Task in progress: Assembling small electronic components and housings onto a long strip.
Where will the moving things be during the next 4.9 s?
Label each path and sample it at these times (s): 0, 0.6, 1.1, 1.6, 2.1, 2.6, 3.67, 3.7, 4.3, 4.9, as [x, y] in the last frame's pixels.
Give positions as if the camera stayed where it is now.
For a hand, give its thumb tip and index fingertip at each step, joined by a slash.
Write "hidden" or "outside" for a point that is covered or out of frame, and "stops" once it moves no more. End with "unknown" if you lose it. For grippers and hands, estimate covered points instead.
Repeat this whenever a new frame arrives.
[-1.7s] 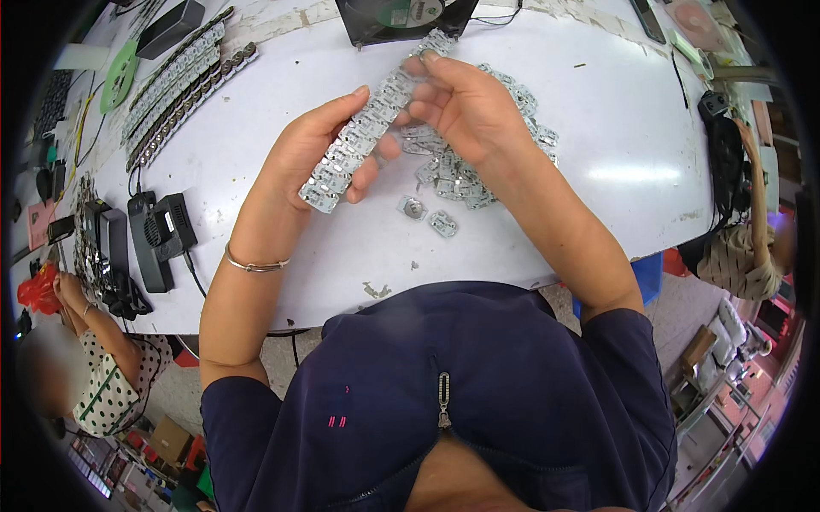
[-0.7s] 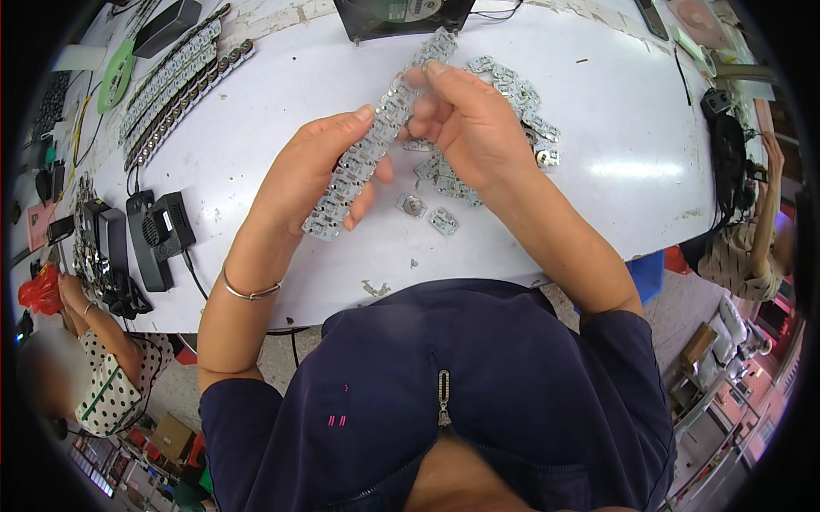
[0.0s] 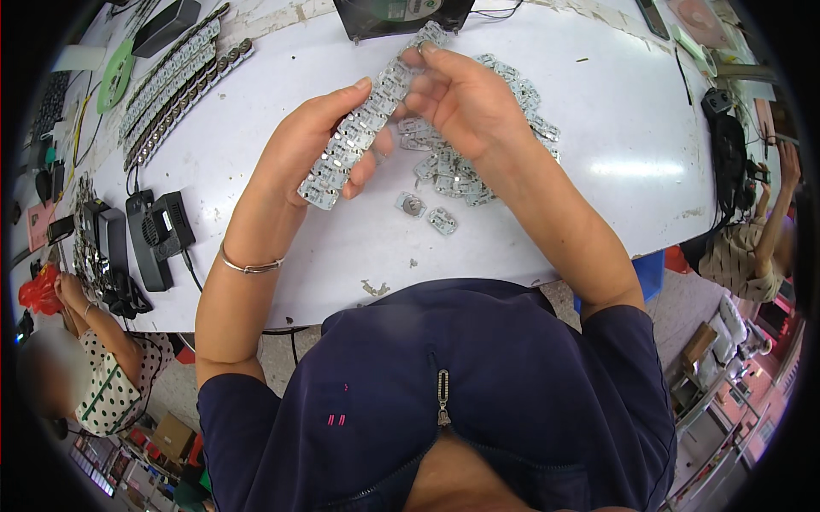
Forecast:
long strip of small white circuit boards: [369, 116] [382, 118] [369, 116] [383, 119] [378, 161] [369, 119] [376, 123] [376, 125] [369, 116] [369, 117]
silver coin cell battery: [425, 46] [437, 51] [424, 45] [434, 51] [437, 116] [416, 48] [421, 57] [419, 57] [417, 42] [418, 46]
left hand: [363, 81]/[388, 118] [373, 88]/[400, 123] [364, 80]/[394, 114] [378, 94]/[404, 124] [358, 156]/[375, 181] [365, 107]/[390, 122] [376, 117]/[393, 132] [374, 118]/[392, 133] [371, 104]/[392, 120] [372, 107]/[391, 121]
right hand: [428, 46]/[404, 61] [438, 51]/[411, 64] [426, 45]/[403, 61] [435, 52]/[410, 65] [441, 111]/[411, 127] [416, 46]/[396, 63] [425, 54]/[402, 70] [423, 54]/[401, 70] [419, 41]/[394, 58] [419, 49]/[397, 65]

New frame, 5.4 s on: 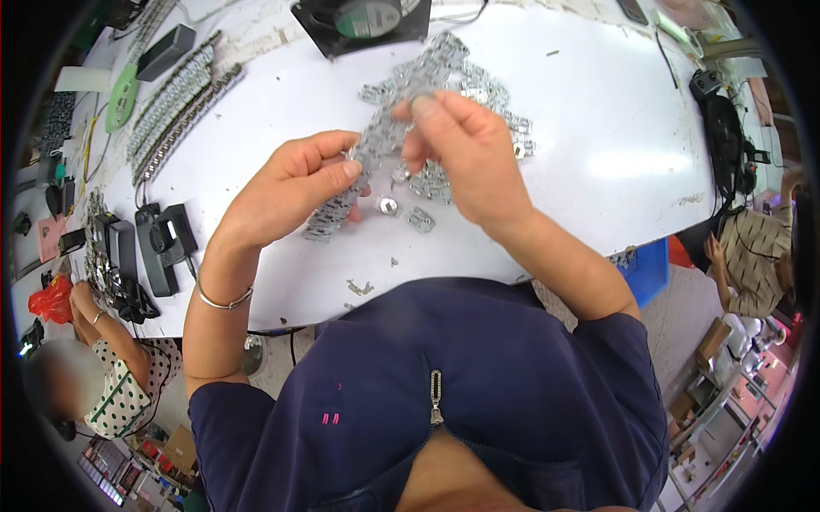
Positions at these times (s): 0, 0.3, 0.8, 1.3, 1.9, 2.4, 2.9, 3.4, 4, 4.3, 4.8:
long strip of small white circuit boards: [375, 141] [336, 155] [260, 213] [254, 144] [286, 196] [310, 201] [301, 212] [302, 210] [306, 221] [306, 226] [272, 182]
silver coin cell battery: [422, 101] [347, 160] [324, 199] [390, 165] [371, 211] [415, 163] [406, 159] [395, 165] [404, 166] [410, 173] [409, 115]
left hand: [359, 156]/[377, 153] [294, 96]/[358, 93] [208, 140]/[289, 93] [147, 119]/[164, 88] [355, 203]/[388, 162] [366, 186]/[380, 169] [370, 183]/[380, 169] [373, 178]/[373, 173] [380, 191]/[380, 192] [375, 204]/[381, 193] [341, 147]/[344, 129]
right hand: [419, 104]/[395, 121] [351, 173]/[337, 179] [326, 213]/[303, 217] [401, 157]/[374, 181] [386, 225]/[377, 215] [417, 178]/[419, 179] [407, 174]/[416, 179] [401, 175]/[418, 182] [404, 177]/[419, 197] [405, 180]/[409, 189] [404, 122]/[416, 151]

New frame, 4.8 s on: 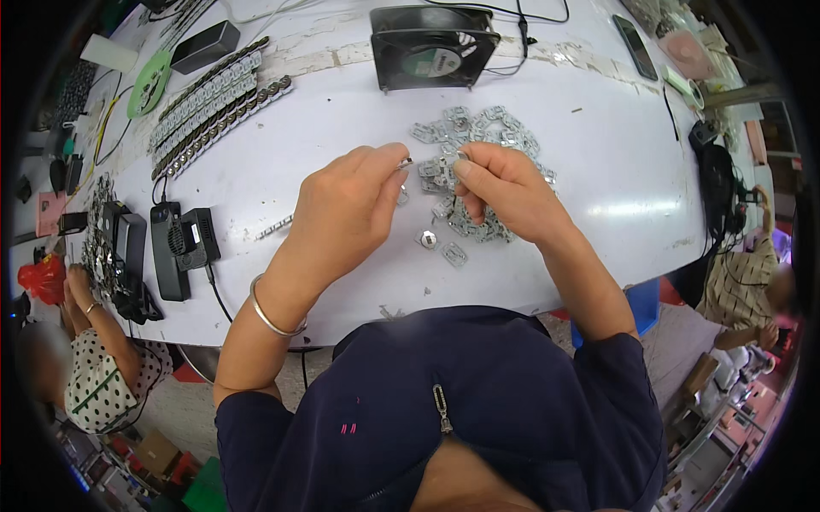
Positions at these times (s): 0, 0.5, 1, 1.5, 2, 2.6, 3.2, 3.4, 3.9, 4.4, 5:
long strip of small white circuit boards: [327, 200] [343, 200] [338, 191] [343, 191] [349, 179] [380, 162] [374, 169] [369, 164] [372, 148] [405, 140] [523, 196]
silver coin cell battery: [461, 157] [464, 145] [460, 144] [456, 139] [448, 133] [421, 140] [428, 141] [422, 141] [501, 137] [619, 213] [612, 215]
left hand: [398, 178]/[404, 161] [416, 179]/[420, 164] [411, 167]/[415, 151] [412, 158]/[415, 142] [409, 155]/[416, 135] [393, 160]/[395, 141] [397, 160]/[399, 146] [393, 154]/[391, 140] [400, 152]/[397, 152] [430, 151]/[426, 139] [570, 219]/[565, 194]
right hand: [457, 163]/[463, 191] [457, 153]/[470, 178] [447, 148]/[461, 175] [446, 148]/[457, 168] [447, 144]/[454, 166] [420, 145]/[425, 162] [420, 145]/[425, 170] [419, 147]/[425, 171] [494, 144]/[486, 150] [609, 208]/[598, 206] [587, 195]/[583, 197]

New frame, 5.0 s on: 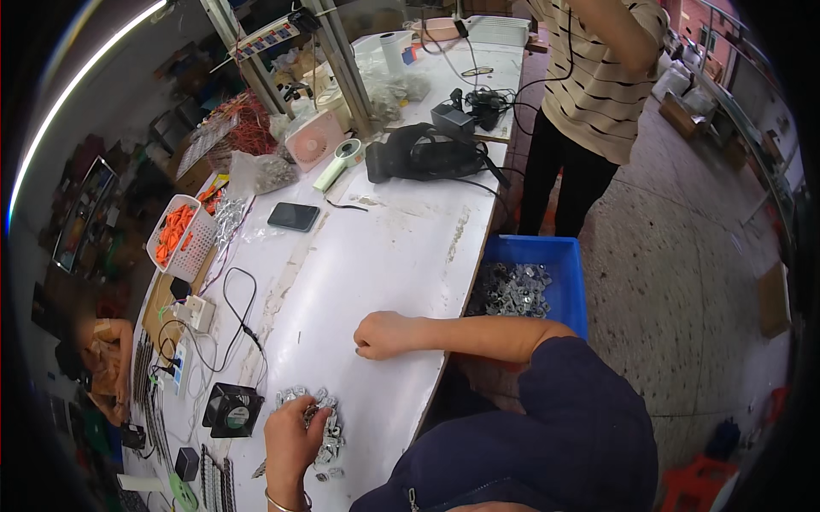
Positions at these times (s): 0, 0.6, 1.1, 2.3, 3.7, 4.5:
long strip of small white circuit boards: [282, 445] [283, 446] [279, 447] [167, 379] [280, 319] hidden
black cable with inline switch: [461, 28] [461, 28] [356, 95] [250, 218] [295, 227] [378, 246]
left hand: [327, 413]/[313, 407] [326, 419]/[313, 410] [317, 424]/[306, 414] [189, 378]/[178, 358] [314, 333]/[293, 280] [323, 430]/[307, 414]
right hand: [362, 352]/[370, 349] [375, 206]/[377, 202] [316, 68]/[334, 47] [200, 155]/[198, 178] [270, 226]/[267, 227] [309, 262]/[303, 265]

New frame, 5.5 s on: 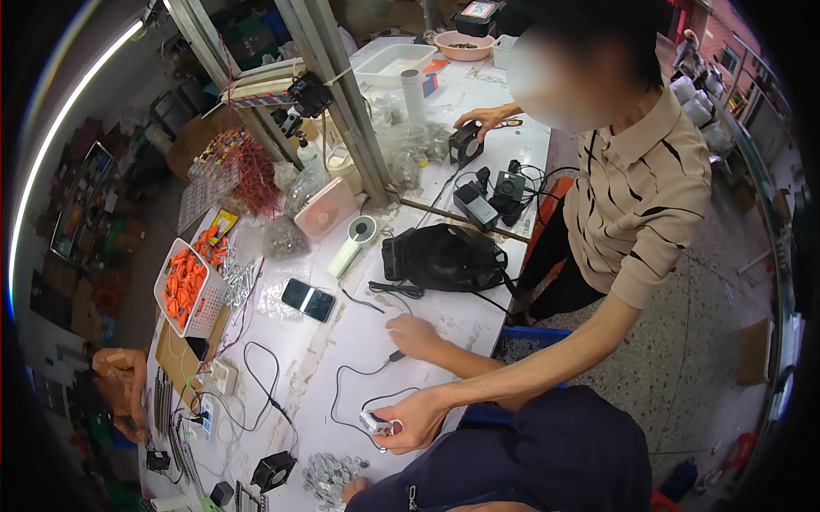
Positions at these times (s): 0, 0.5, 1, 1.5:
left hand: [366, 482]/[361, 481] [367, 477]/[359, 474] [351, 473]/[339, 465] [358, 379]/[336, 348]
right hand: [389, 337]/[385, 334] [411, 338]/[408, 327] [415, 311]/[411, 294] [426, 295]/[425, 275]

